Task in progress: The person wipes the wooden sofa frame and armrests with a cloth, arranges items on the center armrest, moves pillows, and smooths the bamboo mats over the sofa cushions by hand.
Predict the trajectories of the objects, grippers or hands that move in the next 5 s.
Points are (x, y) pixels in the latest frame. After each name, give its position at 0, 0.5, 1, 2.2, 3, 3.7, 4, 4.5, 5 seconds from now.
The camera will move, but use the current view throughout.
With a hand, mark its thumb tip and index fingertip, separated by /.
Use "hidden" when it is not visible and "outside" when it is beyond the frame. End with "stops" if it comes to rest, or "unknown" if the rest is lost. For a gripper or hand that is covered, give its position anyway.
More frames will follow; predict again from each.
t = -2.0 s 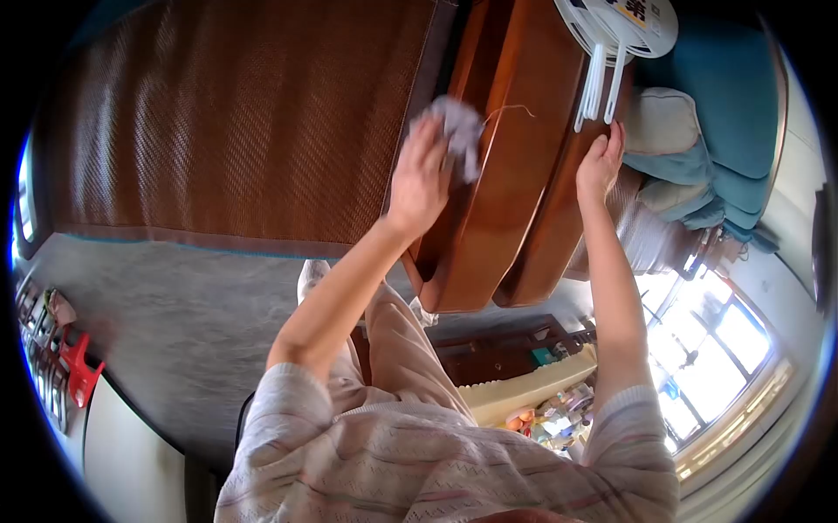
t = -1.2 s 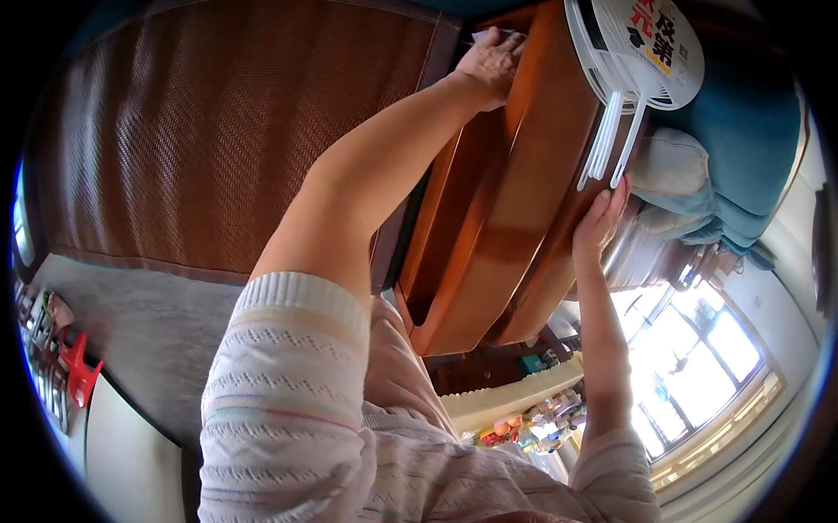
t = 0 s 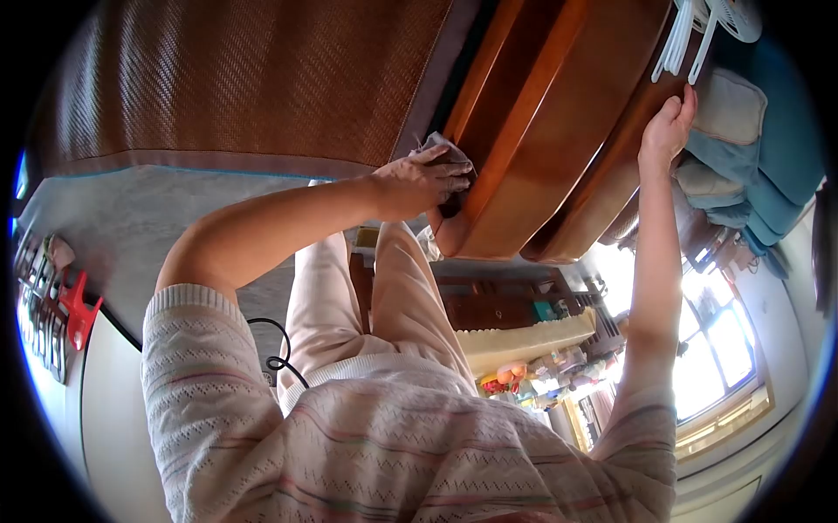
gray-purple cleaning cloth: (448, 163) (456, 157) (460, 158) hidden (434, 164) (417, 307) (475, 320) (614, 297) (660, 146)
left hand: (426, 201)/(448, 194) (439, 200)/(448, 196) (443, 177)/(453, 168) outside (429, 192)/(431, 177) (356, 292)/(419, 290) (458, 327)/(475, 308) (572, 236)/(582, 220) (628, 91)/(617, 47)
right hand: (677, 96)/(686, 85) (675, 97)/(685, 84) (675, 100)/(686, 85) (675, 97)/(687, 84) (678, 99)/(691, 85) (579, 298)/(550, 264) (535, 311)/(502, 294) (650, 283)/(635, 273) (664, 149)/(662, 141)

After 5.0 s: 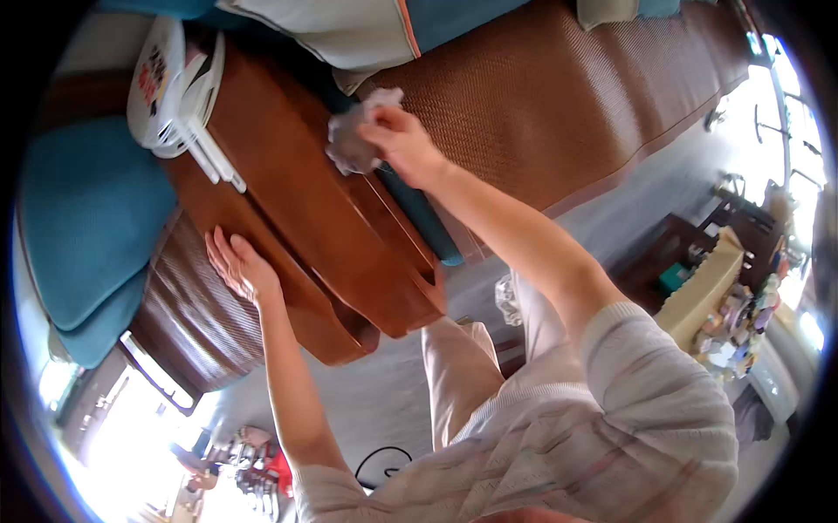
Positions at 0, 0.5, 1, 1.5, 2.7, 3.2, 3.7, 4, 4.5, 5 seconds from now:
gray-purple cleaning cloth: (356, 135) (282, 67) (269, 63) (348, 187) (462, 256) (441, 366) (377, 449) (365, 471) (318, 489) (344, 487)
left hand: (235, 237)/(218, 227) (236, 233)/(218, 224) (238, 232)/(219, 224) (236, 231)/(217, 224) (236, 234)/(215, 223) (300, 311)/(287, 292) (308, 435)/(295, 422) (288, 477)/(266, 467) outside/(273, 512) outside
right hand: (362, 128)/(359, 124) (275, 120)/(257, 112) (268, 88)/(269, 84) (373, 240)/(371, 239) (484, 233)/(455, 225) (487, 361)/(481, 353) (488, 458)/(489, 454) (473, 484)/(435, 406) (392, 471)/(368, 439) (354, 427)/(320, 408)

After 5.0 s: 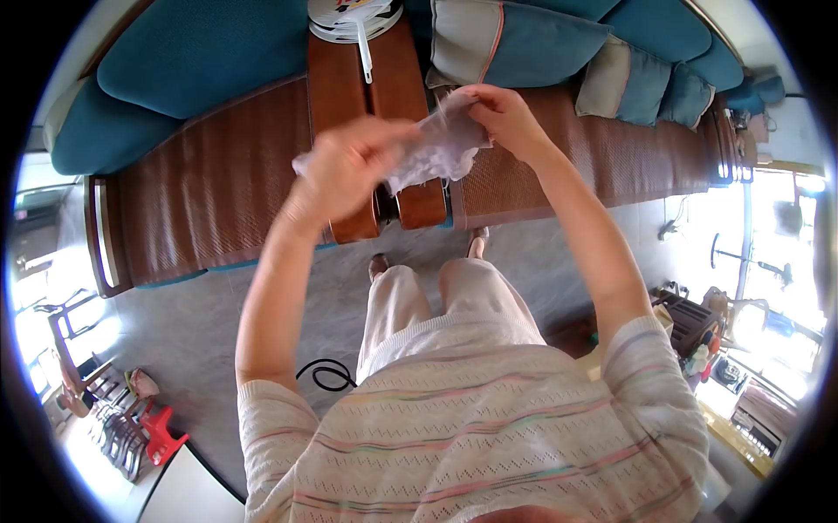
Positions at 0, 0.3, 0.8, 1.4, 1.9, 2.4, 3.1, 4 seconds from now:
gray-purple cleaning cloth: (432, 146) (469, 128) (484, 169) (465, 185) (483, 166) (411, 84) (392, 127) (423, 181)
left hand: (398, 154)/(415, 131) (417, 189)/(429, 171) (446, 172)/(433, 162) (466, 179)/(473, 165) (365, 114)/(355, 100) (367, 113)/(357, 101) stops
right hand: (468, 109)/(453, 103) (487, 117)/(466, 107) (535, 113)/(514, 111) (497, 172)/(488, 137) (483, 168)/(478, 168) (404, 116)/(393, 103) (394, 163)/(387, 154) (441, 205)/(443, 208)

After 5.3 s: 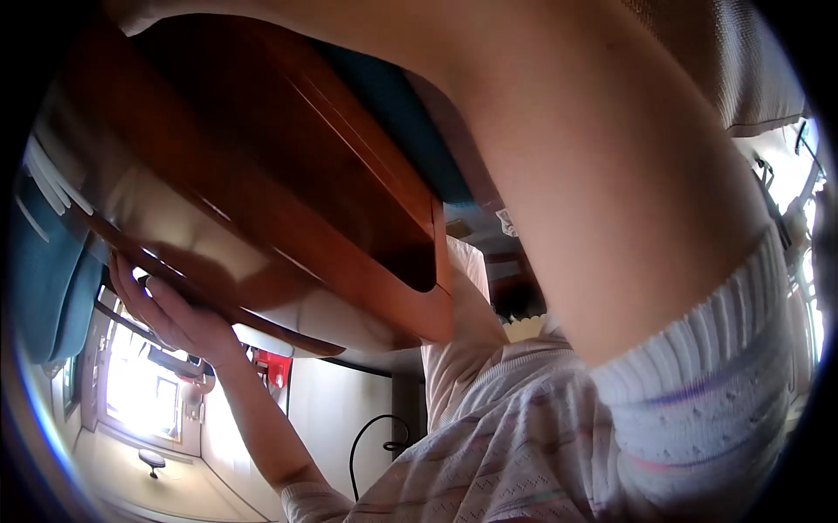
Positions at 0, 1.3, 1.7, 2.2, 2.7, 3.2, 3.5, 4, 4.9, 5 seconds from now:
gray-purple cleaning cloth: hidden hidden (301, 123) (417, 215) (209, 249) (335, 332) (451, 349) (426, 431) (294, 350) (294, 350)
left hand: (147, 283)/(119, 250) (149, 303)/(117, 272) (144, 307)/(112, 274) (147, 294)/(114, 272) (148, 295)/(114, 277) (162, 395)/(138, 375) (315, 403)/(302, 384) (415, 452)/(399, 438) unknown
right hand: outside (125, 23)/(117, 14) (312, 215)/(280, 198) (455, 269)/(447, 254) (262, 301)/(231, 310) (348, 370)/(337, 367) (429, 355)/(427, 339) (504, 453)/(493, 418) (759, 264)/(748, 247) (771, 262)/(761, 243)

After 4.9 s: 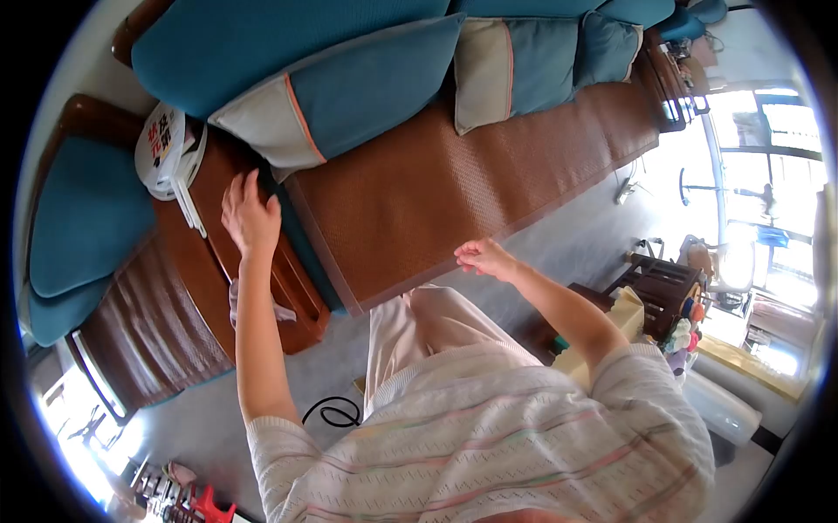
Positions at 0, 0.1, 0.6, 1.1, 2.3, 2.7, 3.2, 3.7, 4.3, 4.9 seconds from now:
teal and gray pillow with orange stripe: (343, 99) (343, 99) (361, 95) (355, 123) (219, 193) (118, 345) (180, 322) (157, 294) stops
teal and gray pillow with orange stripe: (513, 72) (513, 72) (513, 72) (513, 68) (531, 151) (447, 134) (121, 230) (113, 340) (147, 331) hidden
left hand: (267, 199)/(252, 172) (287, 145)/(278, 113) (346, 106)/(334, 69) (344, 127)/(339, 108) (173, 348)/(126, 322) (132, 390)/(116, 391) (203, 322)/(197, 310) (200, 387)/(202, 369) (200, 390)/(199, 379) (301, 210)/(294, 216)
right hand: (459, 257)/(456, 257) (464, 250)/(460, 249) (532, 139)/(526, 137) (521, 35)/(507, 19) (587, 144)/(589, 130) (523, 119)/(515, 96) (68, 120)/(77, 88) unknown

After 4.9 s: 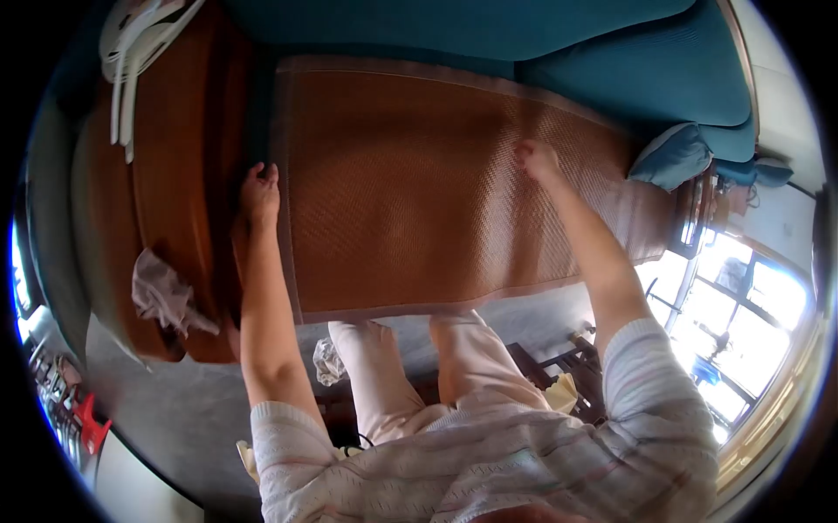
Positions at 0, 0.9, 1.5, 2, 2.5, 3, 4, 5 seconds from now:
brown woven bamboo mat: (465, 194) (423, 181) (417, 181) (418, 189) stops
left hand: (275, 167)/(263, 169) (264, 121)/(261, 130) (281, 54)/(258, 42) (291, 87)/(263, 81) (286, 92)/(256, 96) (325, 347)/(316, 350) (293, 221)/(274, 216) (278, 299)/(264, 296)
right hand: (519, 149)/(516, 143) (504, 75)/(513, 65) (470, 75)/(491, 61) unknown

